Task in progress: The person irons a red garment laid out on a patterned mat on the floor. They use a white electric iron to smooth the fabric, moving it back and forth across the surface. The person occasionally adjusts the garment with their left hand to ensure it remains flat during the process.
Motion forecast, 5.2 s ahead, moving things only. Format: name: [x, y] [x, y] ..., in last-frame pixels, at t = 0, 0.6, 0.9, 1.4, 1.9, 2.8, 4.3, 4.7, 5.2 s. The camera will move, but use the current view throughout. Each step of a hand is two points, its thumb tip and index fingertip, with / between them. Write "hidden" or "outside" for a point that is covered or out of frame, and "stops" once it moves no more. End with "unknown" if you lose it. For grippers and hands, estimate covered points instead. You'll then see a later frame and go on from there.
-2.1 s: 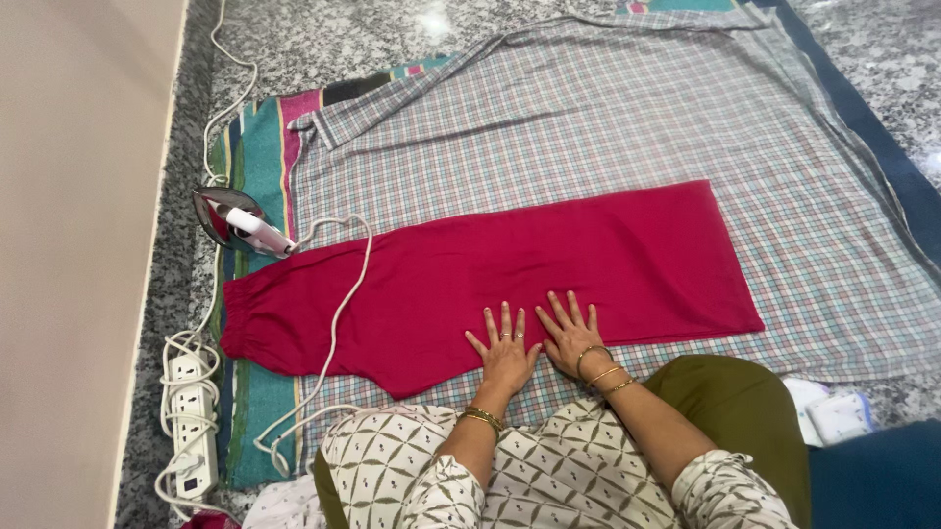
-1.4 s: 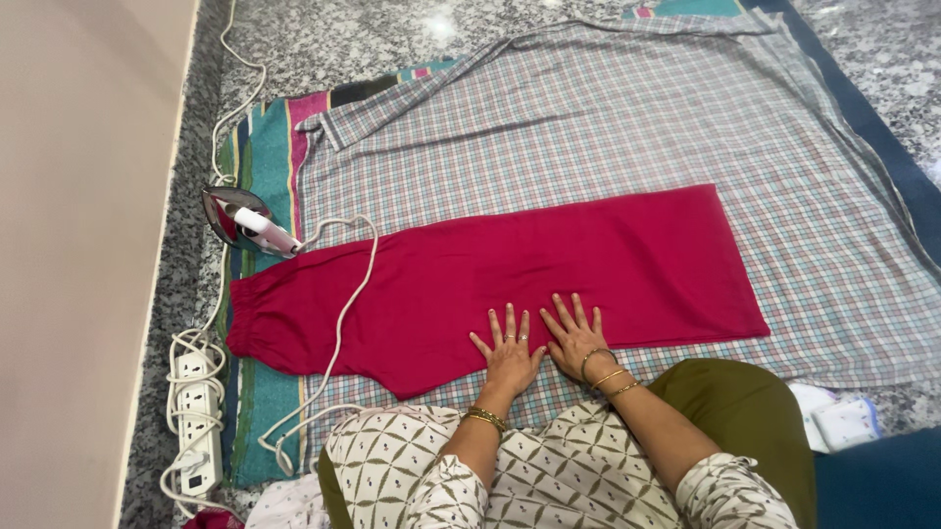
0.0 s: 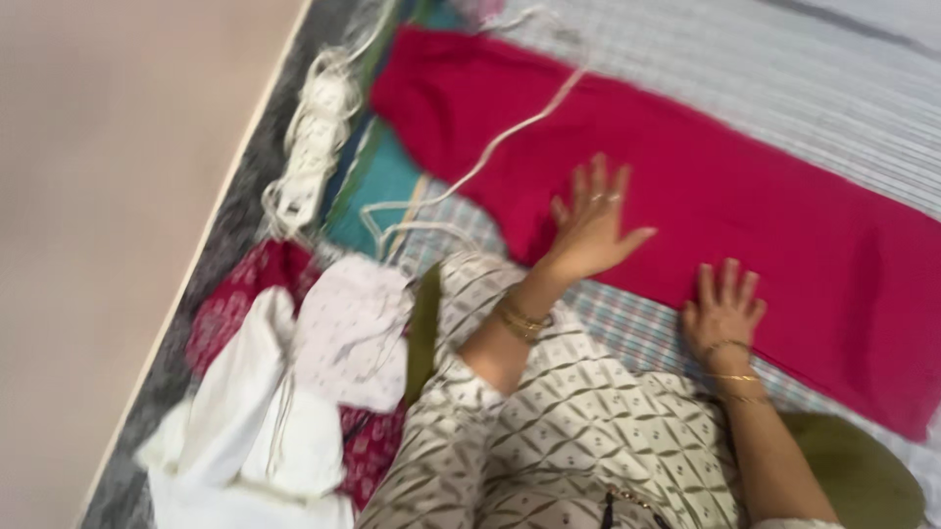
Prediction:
white electric iron: [479, 9] [479, 9] [479, 9] [479, 9] [479, 9] outside [871, 274] [915, 296] [910, 308]
left hand: [655, 233]/[621, 164] [350, 236]/[288, 226] [360, 233]/[299, 216] [368, 236]/[301, 207] [500, 130]/[469, 140] [487, 139]/[470, 151] [624, 291]/[614, 267] [620, 291]/[620, 268] [631, 306]/[622, 284]
right hand: [688, 305]/[708, 265] [703, 294]/[721, 254] [703, 293]/[722, 254] [705, 306]/[725, 265] [694, 266]/[699, 246] outside [877, 299]/[910, 262] [926, 322]/outside [915, 329]/outside

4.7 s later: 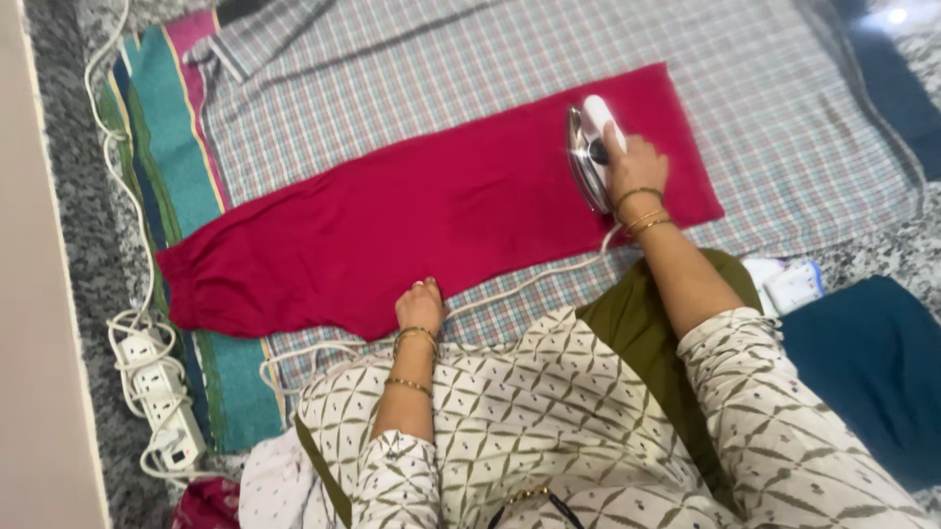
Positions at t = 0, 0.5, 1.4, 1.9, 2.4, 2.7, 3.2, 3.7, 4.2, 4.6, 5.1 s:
white electric iron: [595, 151] [598, 167] [567, 212] [576, 151] [626, 110] [632, 102] [628, 163] [630, 226] [620, 240] stops
red trousers: [448, 213] [448, 213] [448, 213] [448, 213] [448, 213] [448, 213] [448, 213] [419, 214] [420, 237] [421, 236] [428, 234]
left hand: [444, 302]/[430, 286] [453, 311]/[435, 300] [452, 310]/[426, 279] [445, 296]/[431, 274] [444, 294]/[427, 285] [445, 288]/[427, 287] [467, 301]/[468, 299] [383, 322]/[368, 320] [349, 330]/[310, 324] [354, 333]/[338, 312] [333, 331]/[326, 331]
right hand: [617, 161]/[608, 125] [613, 173]/[609, 132] [571, 204]/[580, 186] [584, 148]/[597, 119] [632, 96]/[666, 62] [639, 91]/[674, 55] [637, 161]/[634, 128] [641, 219]/[645, 197] [632, 228]/[634, 209] stops

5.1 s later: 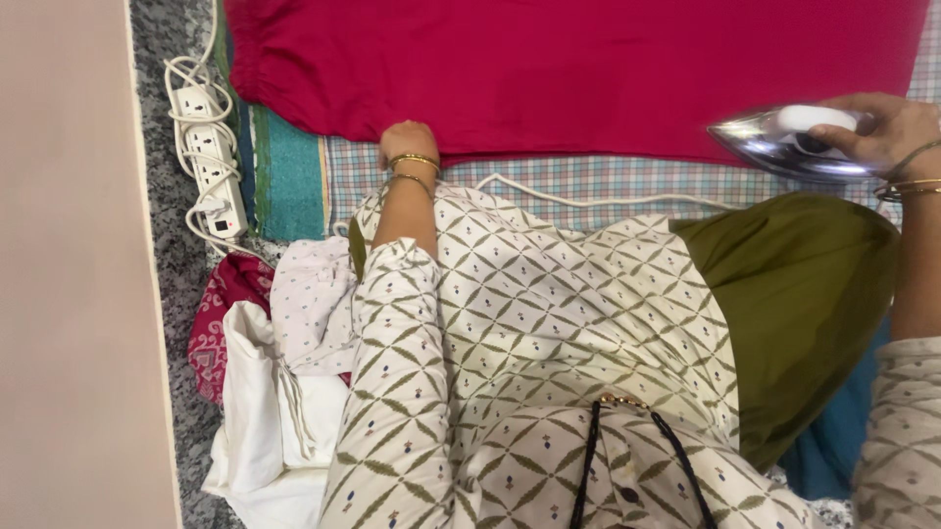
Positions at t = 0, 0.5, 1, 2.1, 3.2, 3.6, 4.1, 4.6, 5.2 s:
white electric iron: [806, 141] [738, 133] [635, 127] [516, 122] [445, 146] [452, 151] [548, 137] [484, 103] [440, 48]
red trousers: [547, 71] [532, 77] [522, 78] [504, 64] [515, 63] [515, 63] [525, 57] [514, 38] [519, 38]
left hand: [420, 150]/[411, 147] [423, 171]/[407, 171] [417, 173]/[405, 169] [432, 185]/[413, 171] [312, 104]/[294, 100] [336, 92]/[333, 86] [413, 104]/[413, 109] [413, 103]/[410, 117] [426, 108]/[416, 119]
right hand: [814, 134]/[828, 109] [743, 134]/[758, 101] [635, 124]/[644, 97] [506, 119]/[516, 89] [432, 147]/[438, 120] [434, 154]/[439, 122] [550, 146]/[536, 93] [491, 102]/[466, 68] [441, 42]/outside

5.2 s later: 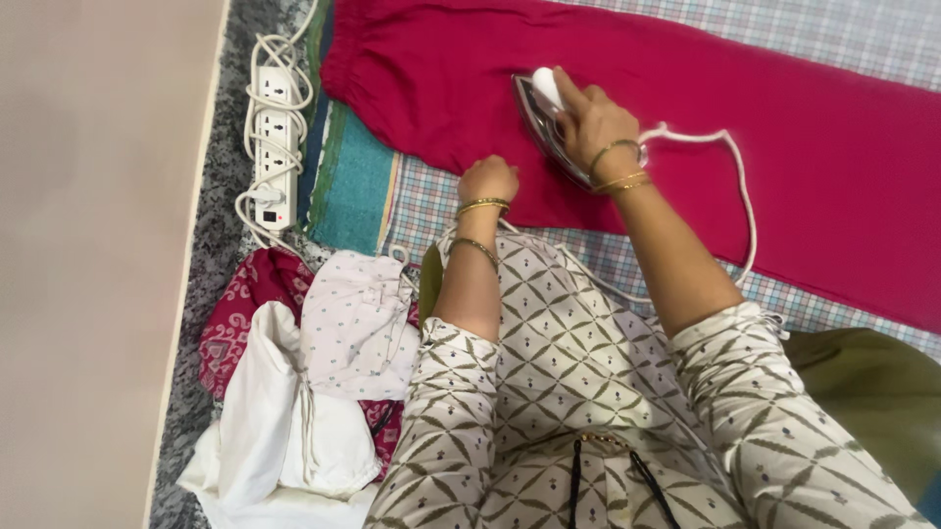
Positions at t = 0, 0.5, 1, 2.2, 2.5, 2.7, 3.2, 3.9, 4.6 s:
white electric iron: [554, 121] [555, 199] [572, 100] [569, 19] [579, 49] [582, 112] [614, 224] [638, 59] [646, 45]
left hand: [516, 164]/[501, 171] [492, 127]/[490, 140] [548, 167]/[538, 168] [557, 185]/[528, 145] [550, 182]/[527, 149] [520, 165]/[514, 151] [540, 194]/[513, 142] [561, 243]/[521, 146] [558, 237]/[523, 140]
right hand: [559, 116]/[554, 74] [560, 202]/[542, 165] [584, 90]/[577, 46] outside [586, 33]/outside [588, 99]/[588, 51] [626, 225]/[622, 183] [652, 42]/outside [656, 27]/outside

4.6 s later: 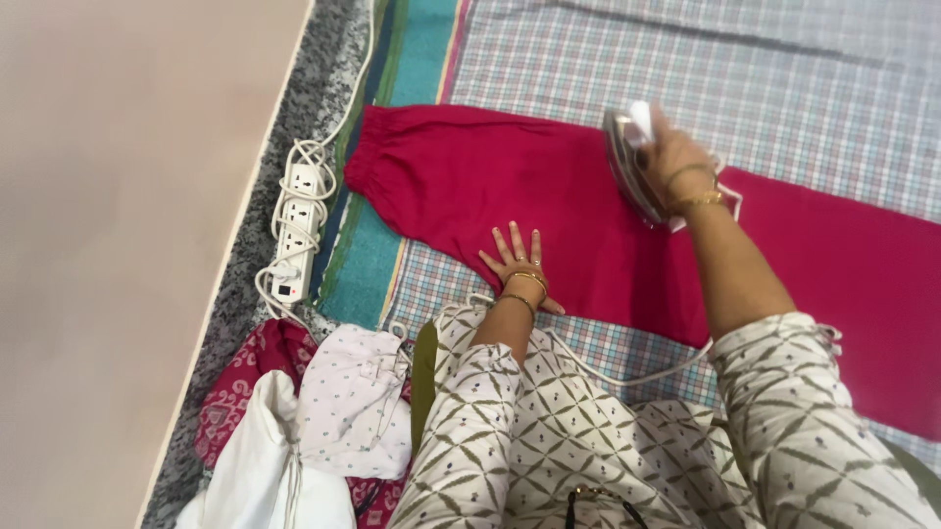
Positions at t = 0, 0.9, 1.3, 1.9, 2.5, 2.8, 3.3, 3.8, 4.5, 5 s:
white electric iron: [638, 159] [639, 269] [662, 215] [684, 179] [689, 251] [698, 276] [719, 285] [719, 271] [776, 261] [779, 255]
left hand: [562, 315]/[534, 228] [593, 254]/[574, 213] [621, 266]/[602, 224] [620, 271]/[603, 230] [624, 300]/[604, 251] [630, 337]/[600, 263] [639, 341]/[610, 264] [660, 298]/[639, 244] [683, 289]/[677, 243] [685, 287]/[681, 246]
right hand: [646, 146]/[650, 112] [649, 270]/[660, 232] [671, 213]/[685, 177] [693, 170]/[713, 130] [697, 244]/[717, 207] [707, 269]/[726, 230] [745, 278]/[785, 227] [730, 273]/[750, 236] [782, 258]/[813, 223] [782, 292]/[822, 221]

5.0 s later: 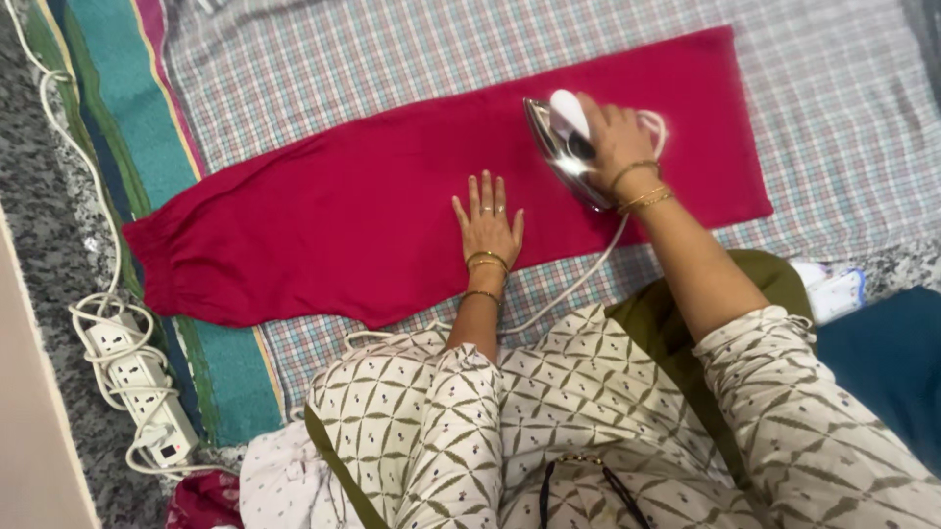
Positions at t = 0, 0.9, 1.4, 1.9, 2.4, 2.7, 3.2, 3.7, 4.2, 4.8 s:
white electric iron: [570, 144] [570, 141] [580, 96] [588, 82] [603, 119] [618, 150] [631, 179] [624, 183] [620, 166] [610, 116]
left hand: [522, 212]/[498, 178] [523, 211]/[500, 175] [521, 213]/[498, 179] [520, 213]/[496, 178] [521, 222]/[500, 187] [519, 229]/[485, 197] [518, 233]/[476, 202] [520, 237]/[476, 207] [519, 233]/[477, 205] [516, 230]/[483, 199]
right hand: [591, 173]/[582, 97] [581, 138]/[586, 88] [591, 81]/[601, 35] [600, 68]/[607, 26] [617, 114]/[617, 74] [634, 145]/[627, 112] [631, 169]/[631, 146] [624, 170]/[627, 147] [615, 148]/[624, 131] [608, 89]/[636, 101]

